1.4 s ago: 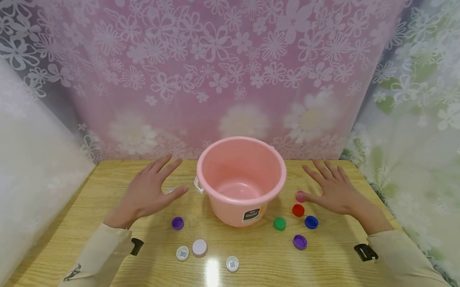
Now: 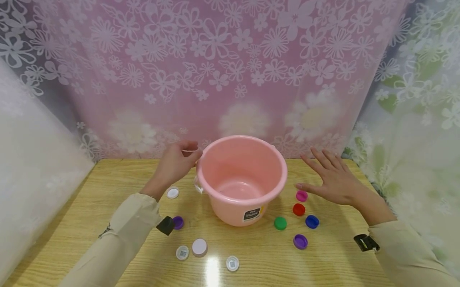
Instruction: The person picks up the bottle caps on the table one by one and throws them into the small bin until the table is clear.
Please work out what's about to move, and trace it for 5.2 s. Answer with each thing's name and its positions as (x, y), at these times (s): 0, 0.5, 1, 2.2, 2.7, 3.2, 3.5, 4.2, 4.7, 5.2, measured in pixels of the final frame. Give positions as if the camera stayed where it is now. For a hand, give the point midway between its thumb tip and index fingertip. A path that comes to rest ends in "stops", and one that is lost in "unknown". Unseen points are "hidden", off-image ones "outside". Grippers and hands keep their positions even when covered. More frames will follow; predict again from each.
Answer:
magenta bottle cap: (302, 195) (302, 195) (302, 195) (302, 188) (304, 157) (268, 151) (248, 160) (246, 170) (254, 193) (254, 193)
left hand: (206, 148) (212, 154) (214, 156) (210, 157) (211, 159) (212, 159) (212, 158) (214, 154) stops
right hand: (306, 170) (305, 171) (305, 179) (302, 188) (305, 158) (271, 153) (250, 161) (249, 173) (249, 170) (275, 153)

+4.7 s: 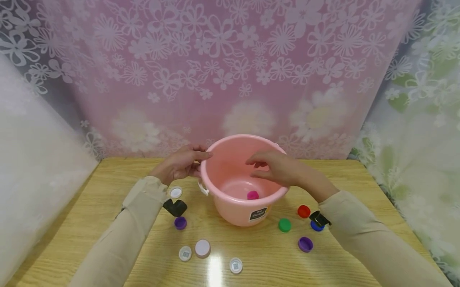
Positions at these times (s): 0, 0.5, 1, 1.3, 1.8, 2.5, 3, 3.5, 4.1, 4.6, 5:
blue bottle cap: (317, 226) (317, 226) (317, 226) (317, 226) (317, 223) (325, 188) (310, 151) (265, 152) (246, 166) (245, 174) (243, 192)
right hand: (253, 171) (281, 154) (320, 179) (317, 209) (315, 225) (325, 189) (312, 154) (267, 155) (248, 169) (248, 174) (265, 153)

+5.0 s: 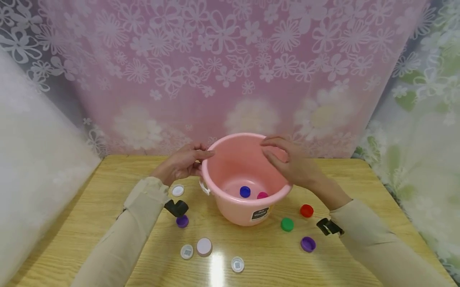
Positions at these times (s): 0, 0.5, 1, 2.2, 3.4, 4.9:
red bottle cap: (307, 210) (307, 210) (307, 212) (317, 141) (254, 157) hidden
right hand: (268, 151) (314, 193) (306, 214) (317, 144) (256, 160) (320, 207)

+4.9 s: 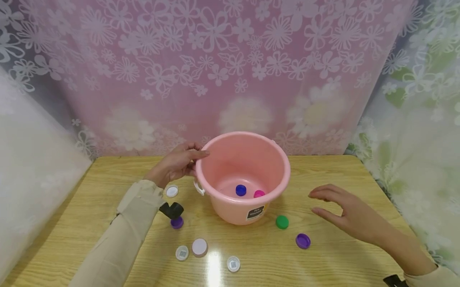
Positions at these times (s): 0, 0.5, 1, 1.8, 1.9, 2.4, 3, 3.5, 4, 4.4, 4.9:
purple bottle cap: (303, 241) (303, 241) (305, 242) (326, 174) (324, 165) (268, 147) (247, 154) (247, 161) (250, 185) stops
right hand: (314, 204) (303, 243) (303, 246) (327, 177) (325, 169) (270, 150) (248, 157) (249, 161) (271, 141) (284, 191) (282, 222)

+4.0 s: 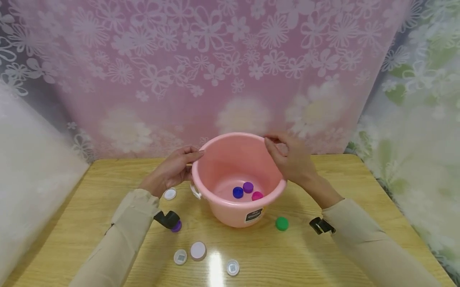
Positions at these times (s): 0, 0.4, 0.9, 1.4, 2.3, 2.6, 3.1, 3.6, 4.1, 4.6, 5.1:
green bottle cap: (282, 224) (282, 224) (282, 223) (285, 219) (277, 142) (244, 149) (232, 159) (231, 200) stops
left hand: (208, 153) (208, 153) (207, 154) (207, 154) (207, 154) (207, 154) (207, 154) (207, 154) (207, 154) (207, 154) (198, 152)
right hand: (268, 141) (283, 192) (281, 223) (285, 219) (279, 144) (246, 152) (235, 162) (237, 156) (286, 139) (277, 153) (278, 155)

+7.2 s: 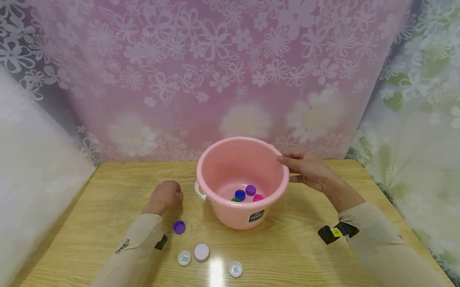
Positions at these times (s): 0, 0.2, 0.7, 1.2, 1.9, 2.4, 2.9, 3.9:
white bottle cap: (180, 195) (180, 195) (179, 196) (175, 188) (189, 149) (220, 156) (231, 167) (230, 194)
left hand: (183, 196) (182, 197) (185, 197) (182, 187) (202, 147) (233, 156) (243, 168) (237, 160)

